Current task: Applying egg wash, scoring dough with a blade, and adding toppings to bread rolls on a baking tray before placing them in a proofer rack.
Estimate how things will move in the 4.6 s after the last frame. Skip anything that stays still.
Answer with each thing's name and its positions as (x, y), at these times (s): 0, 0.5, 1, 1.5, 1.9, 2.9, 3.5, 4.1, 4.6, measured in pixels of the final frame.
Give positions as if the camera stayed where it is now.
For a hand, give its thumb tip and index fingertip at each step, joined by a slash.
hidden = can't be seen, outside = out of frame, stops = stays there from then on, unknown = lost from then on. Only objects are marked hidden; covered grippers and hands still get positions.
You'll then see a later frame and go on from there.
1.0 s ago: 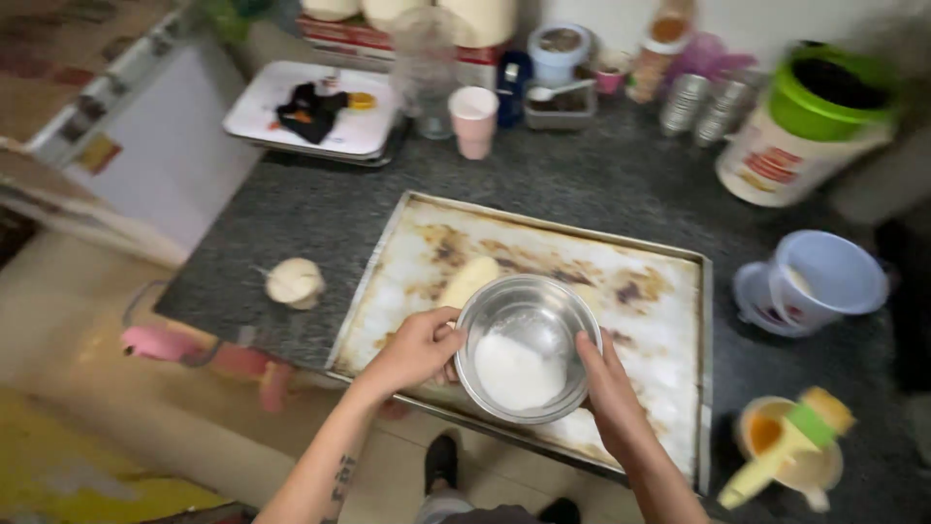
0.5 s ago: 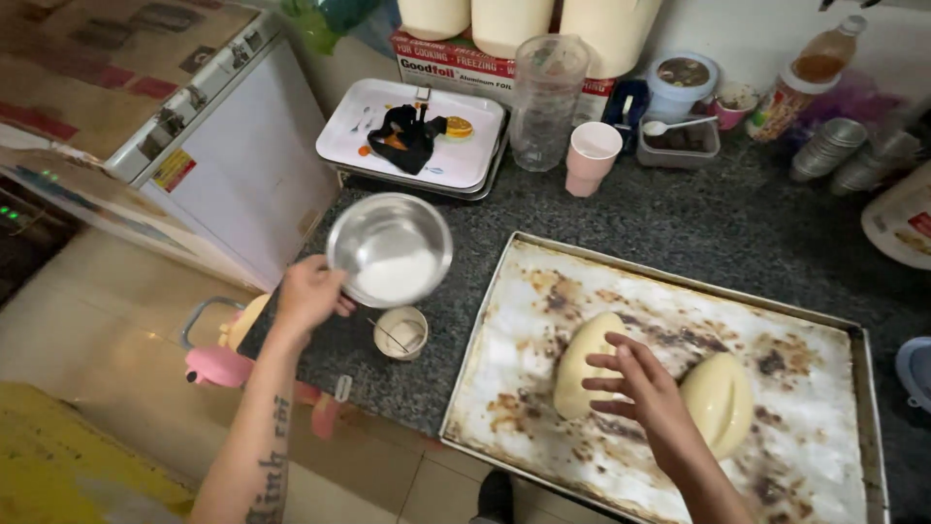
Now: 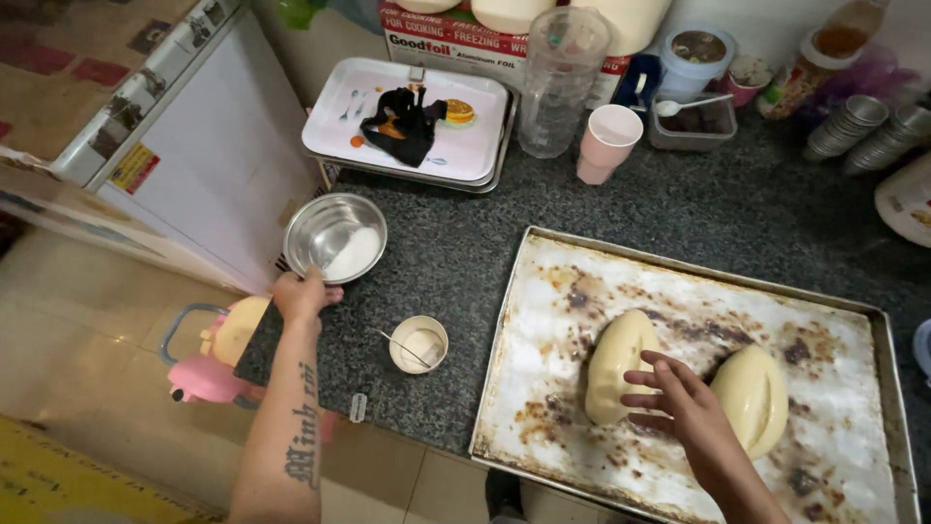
metal baking tray with two dough rolls: (687, 373) (687, 373) (687, 373) (645, 357) (627, 352) (595, 383) (664, 435) outside outside
left hand: (312, 272)/(318, 278) (297, 256)/(304, 278) (587, 337)/(579, 365) (484, 305)/(469, 303) (464, 319)/(455, 313) (447, 470)/(446, 478) (442, 441)/(438, 447) (630, 468)/(605, 461) (774, 465)/(742, 458)
right hand: (664, 366)/(641, 360) (662, 373)/(640, 364) (671, 380)/(651, 375) (783, 468)/(754, 461) (769, 493)/(742, 504) (794, 424)/(776, 433) outside outside outside

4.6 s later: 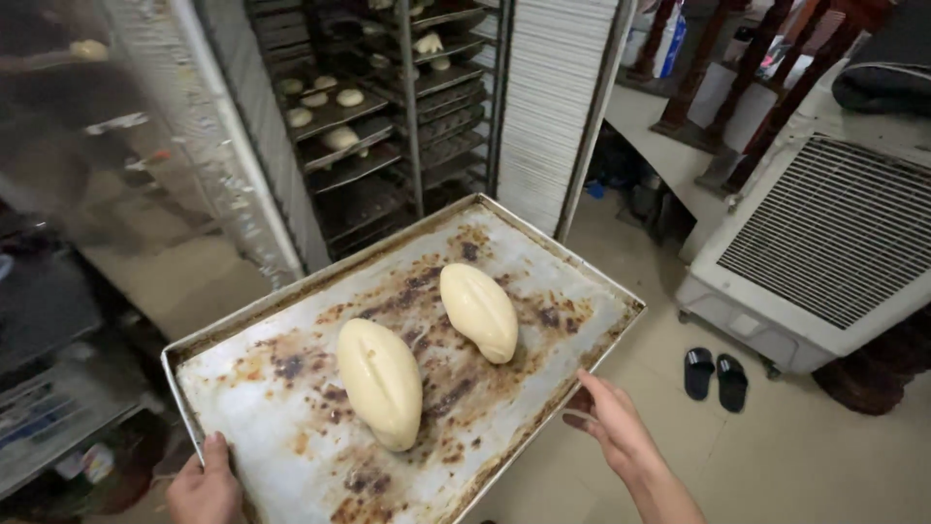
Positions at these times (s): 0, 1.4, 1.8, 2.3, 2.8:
metal baking tray with two dough rolls: (419, 358) (371, 162) (336, 138) (322, 82) (299, 28)
right hand: (584, 375)/(567, 383) (432, 87)/(429, 96) (385, 64)/(386, 79) (378, 46)/(370, 62) (402, 33)/(389, 49)

